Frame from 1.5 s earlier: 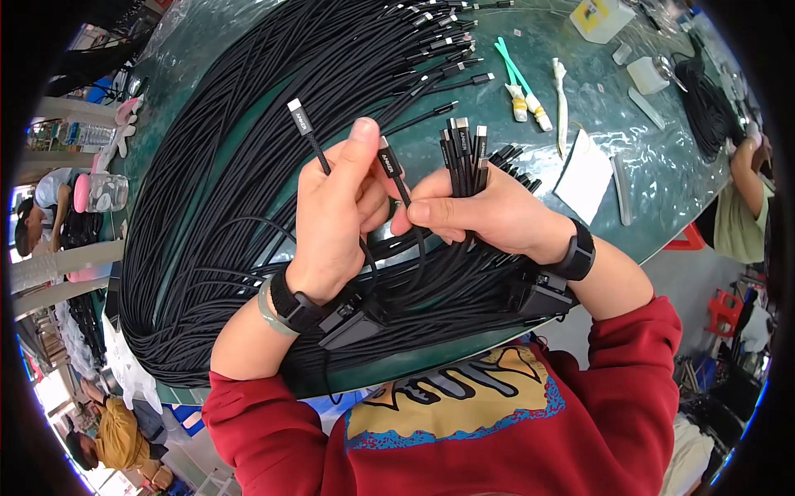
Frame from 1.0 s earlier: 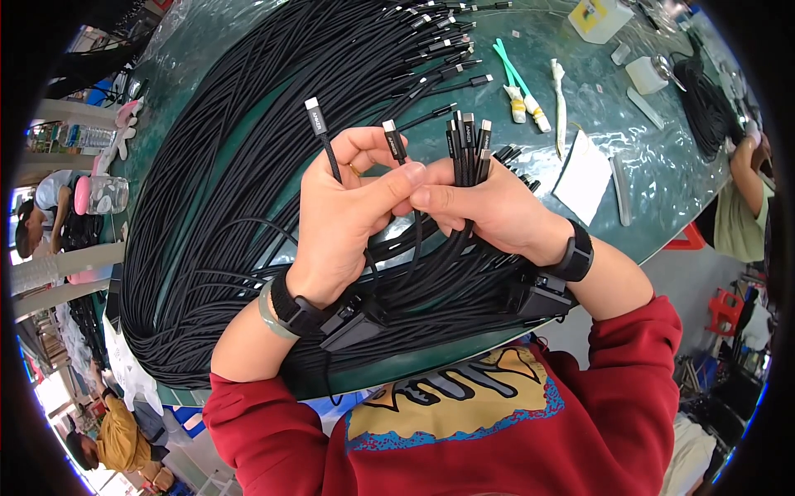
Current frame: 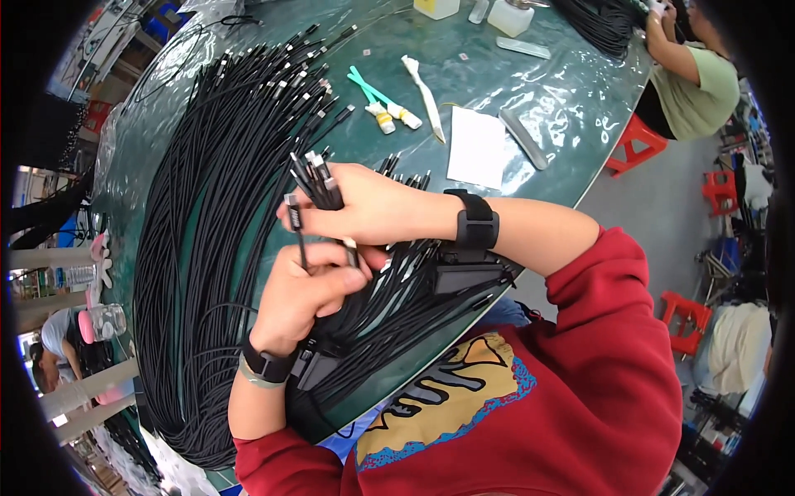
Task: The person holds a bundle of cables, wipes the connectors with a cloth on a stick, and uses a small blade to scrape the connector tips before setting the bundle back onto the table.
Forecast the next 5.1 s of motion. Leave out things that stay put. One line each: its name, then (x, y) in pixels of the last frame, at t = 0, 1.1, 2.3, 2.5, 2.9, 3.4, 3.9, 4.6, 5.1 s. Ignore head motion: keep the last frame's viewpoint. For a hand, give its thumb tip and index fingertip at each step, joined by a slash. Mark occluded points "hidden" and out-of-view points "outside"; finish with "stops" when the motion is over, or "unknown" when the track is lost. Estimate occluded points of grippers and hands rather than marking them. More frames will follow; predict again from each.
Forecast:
bundle of black USB cables: (342, 242) (333, 261) (333, 269) (332, 268) (333, 271) (331, 275) (329, 280) (328, 279) (322, 271)
green stick with yellowish cloth tip: (371, 100) (306, 149) (297, 170) (303, 163) (305, 159) (318, 121) (297, 161) (297, 132) (352, 103)
left hand: (346, 260)/(355, 257) (325, 226)/(337, 204) (321, 227)/(332, 212) (322, 224)/(333, 212) (316, 223)/(332, 211) (324, 228)/(336, 223) (325, 223)/(317, 223) (320, 224)/(314, 224) (306, 226)/(327, 227)
right hand: (293, 200)/(297, 200) (311, 181)/(320, 170) (316, 208)/(325, 195) (312, 191)/(323, 178) (315, 196)/(319, 182) (311, 151)/(305, 137) (315, 211)/(311, 193) (310, 198)/(315, 175) (299, 189)/(312, 203)

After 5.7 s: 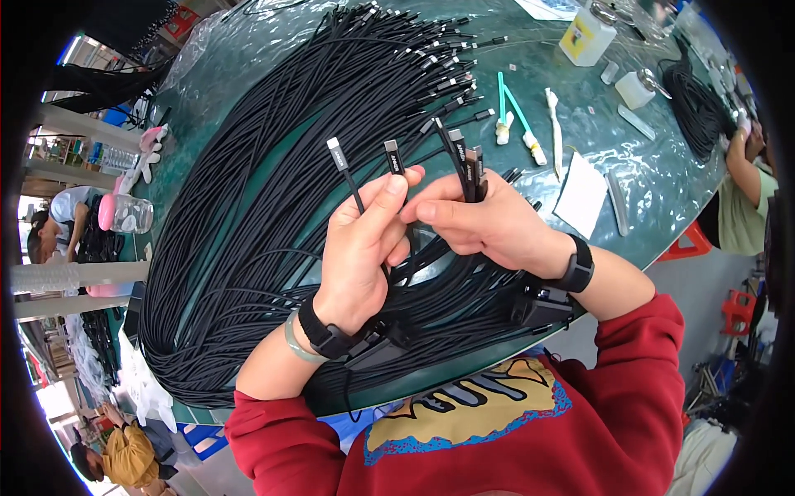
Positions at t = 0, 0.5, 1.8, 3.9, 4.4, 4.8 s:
bundle of black USB cables: (462, 236) (466, 232) (464, 245) (461, 248) (459, 251) (466, 256)
left hand: (396, 177)/(417, 178) (409, 191)/(413, 180) (427, 216)/(404, 189) (395, 178)/(414, 184) (410, 207)/(403, 190) (474, 238)/(473, 198)
right hand: (426, 212)/(417, 215) (428, 224)/(419, 230) (434, 246)/(425, 237) (428, 235)/(425, 238) (427, 238)/(418, 258) (443, 205)/(444, 208)

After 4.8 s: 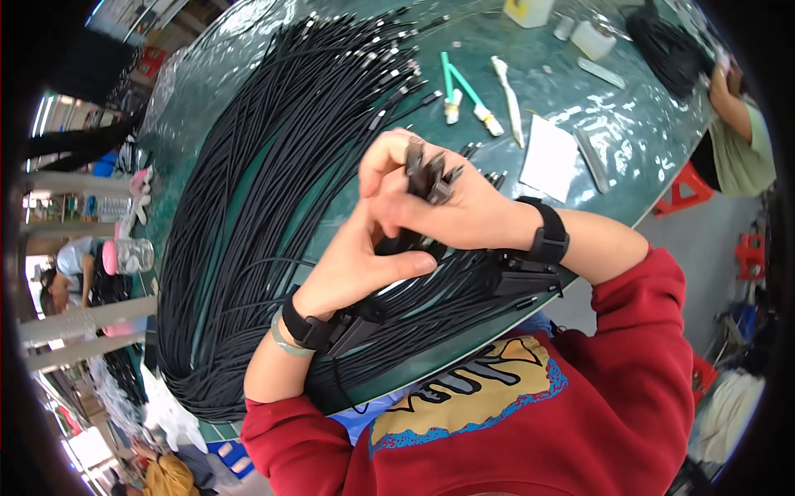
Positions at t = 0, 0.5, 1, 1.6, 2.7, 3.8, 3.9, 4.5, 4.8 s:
bundle of black USB cables: (416, 242) (433, 307) (443, 363) (416, 306) (386, 230) (399, 230) stops
green stick with white cloth tip: (476, 99) (476, 99) (476, 99) (476, 99) (476, 99) (476, 99) (476, 99) (493, 83) (438, 73)
left hand: (424, 223)/(421, 184) (458, 273)/(467, 290) (453, 285)/(455, 300) (437, 218)/(456, 224) (371, 167)/(399, 163) (401, 166)/(418, 168) (395, 170)/(411, 168) (400, 163)/(420, 163) (404, 166)/(420, 164)
right hand: (376, 198)/(384, 200) (391, 224)/(366, 203) (429, 314)/(404, 286) (534, 83)/(535, 77) (537, 120)/(552, 118) (484, 131)/(494, 128) (494, 111)/(503, 109) (502, 107)/(508, 102) (420, 114)/(417, 105)

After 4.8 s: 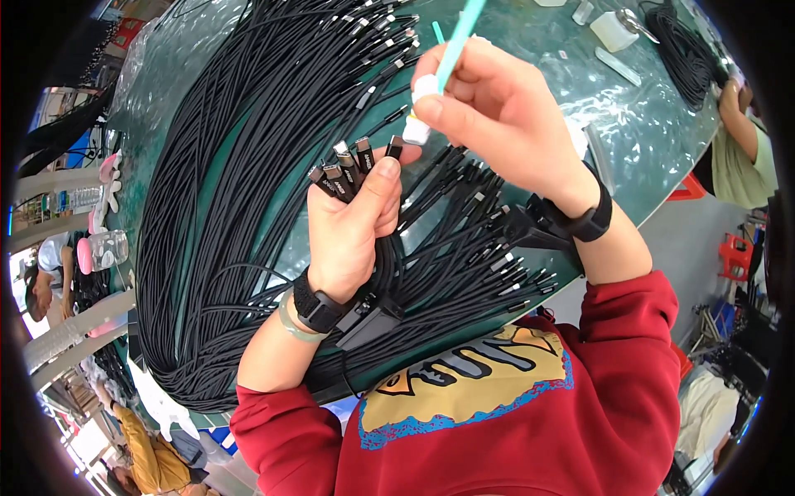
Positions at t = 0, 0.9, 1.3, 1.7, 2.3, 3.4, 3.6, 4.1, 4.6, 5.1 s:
green stick with white cloth tip: (452, 56) (454, 86) (431, 84) (456, 70) (443, 95) (446, 83) (454, 88) (472, 77) (464, 76) (456, 86)
right hand: (423, 105)/(418, 91) (416, 129)/(414, 112) (413, 122)/(412, 102) (432, 108)/(426, 92) (412, 122)/(408, 101) (414, 124)/(413, 110) (417, 125)/(416, 111) (420, 121)/(420, 107) (415, 128)/(414, 113) (421, 132)/(416, 121)

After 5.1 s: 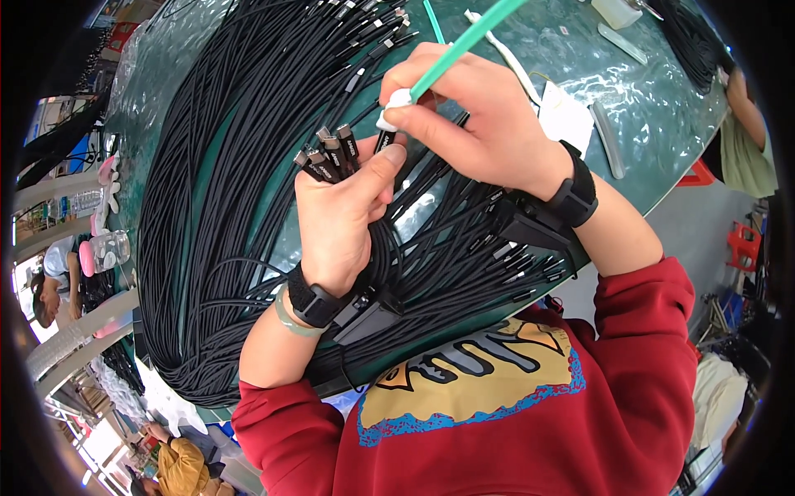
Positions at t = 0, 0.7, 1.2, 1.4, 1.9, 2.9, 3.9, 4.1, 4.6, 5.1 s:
green stick with white cloth tip: (447, 60) (460, 65) (462, 67) (470, 62) (483, 35) (479, 45) (448, 71) (466, 49) (451, 63) (452, 59)
left hand: (394, 150)/(395, 142) (394, 141)/(411, 141) (373, 135)/(402, 147) (371, 137)/(401, 149) (399, 147)/(420, 133) (394, 153)/(422, 150) (395, 153)/(402, 145) stops
right hand: (412, 111)/(406, 99) (412, 107)/(409, 86) (414, 103)/(411, 86) (414, 110)/(409, 92) (443, 68)/(432, 52) (430, 86)/(427, 68) (413, 117)/(407, 98) (426, 87)/(424, 72) (423, 100)/(420, 93) (422, 96)/(421, 83)

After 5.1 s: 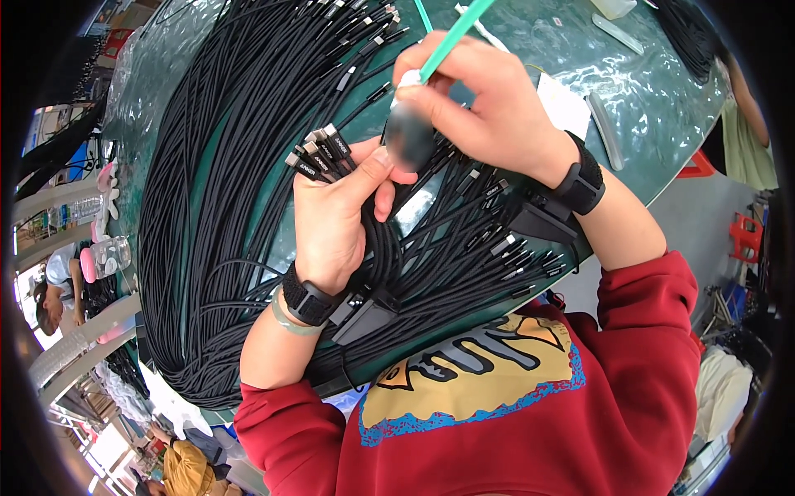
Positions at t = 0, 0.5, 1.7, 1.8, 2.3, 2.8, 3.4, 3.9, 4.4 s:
bundle of black USB cables: (378, 233) (379, 235) (389, 276) (406, 296) (391, 235) (395, 240) (389, 240) (387, 238) (392, 233)
green stick with white cloth tip: (441, 52) (457, 36) (483, 4) (492, 3) hidden hidden hidden hidden (456, 34)
left hand: (388, 152)/(395, 143) (389, 153)/(398, 145) (412, 204)/(438, 185) (436, 228)/(464, 208) (404, 156)/(423, 136) (405, 161)/(428, 144) (397, 159)/(420, 140) (399, 157)/(422, 138) (397, 153)/(417, 136)
right hand: (411, 91)/(409, 78) (419, 75)/(418, 62) (442, 35)/(431, 27) (442, 36)/(433, 29) outside unknown

